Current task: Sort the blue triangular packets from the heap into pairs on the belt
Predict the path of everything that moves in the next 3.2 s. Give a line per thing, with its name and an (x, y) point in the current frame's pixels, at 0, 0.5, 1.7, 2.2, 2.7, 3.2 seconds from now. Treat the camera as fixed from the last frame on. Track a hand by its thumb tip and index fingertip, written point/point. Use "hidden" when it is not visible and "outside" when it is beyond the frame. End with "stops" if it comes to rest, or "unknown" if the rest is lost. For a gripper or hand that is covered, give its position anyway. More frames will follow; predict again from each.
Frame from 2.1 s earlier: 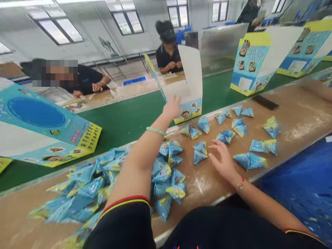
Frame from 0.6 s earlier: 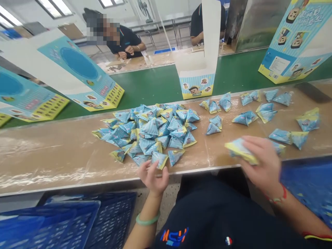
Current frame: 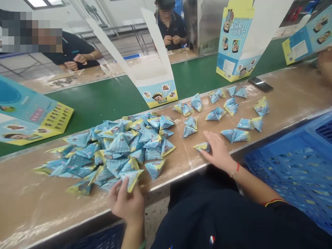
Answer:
blue triangular packet: (131, 178) (90, 191) (65, 218) (44, 238) (99, 199) (124, 194)
blue triangular packet: (167, 147) (167, 147) (167, 147) (166, 147) (192, 187) (156, 180)
left hand: (132, 183)/(123, 180) (75, 217)/(88, 180) (73, 216)/(59, 232) (58, 244)/outside (97, 204)/(86, 205) (124, 198)/(115, 197)
right hand: (202, 150)/(202, 134) (209, 151)/(211, 136) (176, 164)/(171, 164) (163, 153)/(169, 135) (184, 173)/(182, 156) (173, 176)/(160, 175)

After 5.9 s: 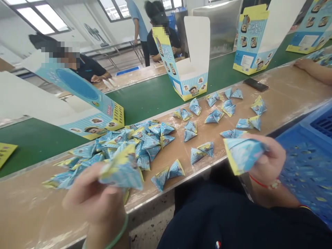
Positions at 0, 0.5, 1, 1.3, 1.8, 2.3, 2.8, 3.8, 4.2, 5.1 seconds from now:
open blue and yellow carton: (188, 69) (188, 69) (181, 70) (178, 70) (174, 80) (171, 77) (167, 80) (162, 86) stops
heap of blue triangular packets: (114, 152) (114, 152) (114, 152) (114, 152) (114, 152) (114, 152) (114, 152) (114, 152) (116, 159) (111, 164)
blue triangular packet: hidden (207, 148) (228, 133) (239, 126) (195, 128) (174, 93) hidden hidden hidden hidden
blue triangular packet: (243, 154) (222, 169) (234, 152) (240, 144) (199, 139) (174, 96) hidden hidden hidden hidden
right hand: (252, 155)/(237, 138) (217, 160)/(209, 160) unknown

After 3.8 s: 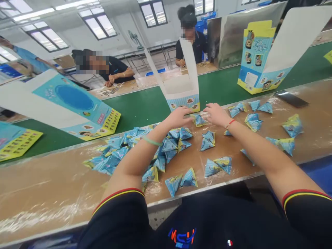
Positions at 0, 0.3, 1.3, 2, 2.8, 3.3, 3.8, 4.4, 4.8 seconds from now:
heap of blue triangular packets: (137, 152) (137, 156) (136, 156) (157, 143) (166, 147) (172, 147) (178, 147) stops
blue triangular packet: hidden hidden hidden hidden hidden hidden hidden (331, 71) outside
left hand: (193, 119)/(194, 113) (167, 173)/(160, 149) (137, 183)/(117, 175) (157, 108)/(156, 107) (164, 111)/(163, 112) (190, 102)/(190, 104) (238, 103)/(232, 103) (285, 116)/(276, 108) (293, 113)/(289, 109)
right hand: (205, 120)/(201, 113) (185, 154)/(172, 130) (164, 158)/(150, 138) (189, 129)/(179, 110) (192, 120)/(183, 106) (194, 104)/(189, 104) unknown

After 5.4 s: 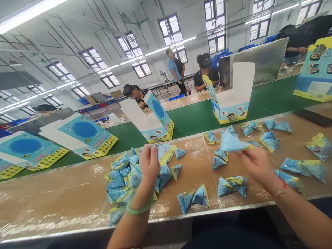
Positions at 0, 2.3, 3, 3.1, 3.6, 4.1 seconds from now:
open blue and yellow carton: (230, 100) (230, 100) (224, 101) (222, 102) (221, 101) (224, 106)
blue triangular packet: (232, 142) (278, 157) (253, 108) (258, 98) (229, 101) (233, 106)
blue triangular packet: (165, 153) (186, 151) (244, 115) (249, 105) (221, 103) (226, 111)
left hand: (156, 147)/(158, 151) (177, 152)/(172, 153) (220, 109)/(219, 102) (217, 111)/(216, 106) (220, 128)/(222, 121) (220, 134)/(224, 126)
right hand: (235, 151)/(232, 155) (271, 160)/(266, 169) (258, 110)/(250, 112) (259, 104)/(250, 107) (228, 109)/(225, 108) (241, 111)/(237, 113)

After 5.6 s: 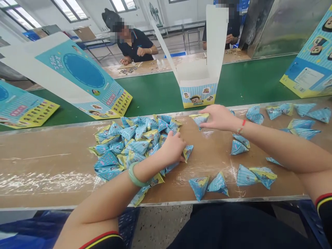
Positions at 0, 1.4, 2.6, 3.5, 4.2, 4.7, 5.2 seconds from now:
blue triangular packet: (200, 119) (186, 121) (189, 125) stops
blue triangular packet: (187, 152) (172, 150) (191, 122) (202, 121) stops
blue triangular packet: hidden (163, 163) (163, 163) (163, 165) (186, 153) (195, 153) (195, 153)
blue triangular packet: hidden hidden hidden hidden (167, 126) (171, 125) (166, 105)
left hand: (183, 161)/(183, 151) (116, 197)/(112, 195) (115, 195)/(114, 197) (115, 196)/(115, 195) (115, 194)/(115, 196) (120, 193)/(121, 194) unknown
right hand: (199, 120)/(198, 110) (186, 128)/(182, 121) (181, 134)/(181, 121) (169, 169)/(165, 162) (191, 158)/(191, 150) (173, 122)/(174, 120) (173, 97)/(173, 99)

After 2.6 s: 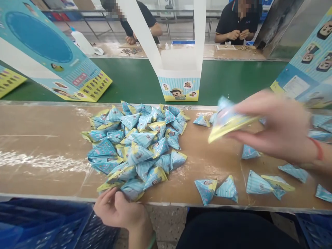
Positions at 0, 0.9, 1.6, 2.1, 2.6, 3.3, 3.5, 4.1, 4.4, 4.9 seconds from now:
blue triangular packet: (228, 119) (218, 119) stops
blue triangular packet: (178, 159) (176, 162) (204, 152) (214, 153) (214, 153) (217, 150) (222, 149) (231, 150) (237, 151) (248, 153)
blue triangular packet: hidden hidden (183, 119) (184, 118) (189, 95) (209, 111) (219, 98) (204, 163) (206, 162) (206, 162)
blue triangular packet: hidden hidden hidden hidden hidden hidden hidden (192, 140) (191, 140) (234, 113)
left hand: (120, 191)/(118, 192) (119, 192)/(119, 191) (119, 190)/(119, 192) (125, 189)/(125, 190) unknown
right hand: (227, 133)/(227, 117) (180, 166)/(177, 159) (206, 158)/(207, 149) (187, 116)/(187, 114) (201, 86)/(198, 89) (226, 102)/(219, 106) (242, 104)/(227, 104) (210, 162)/(206, 157) (193, 145)/(196, 141) (234, 124)/(226, 116)

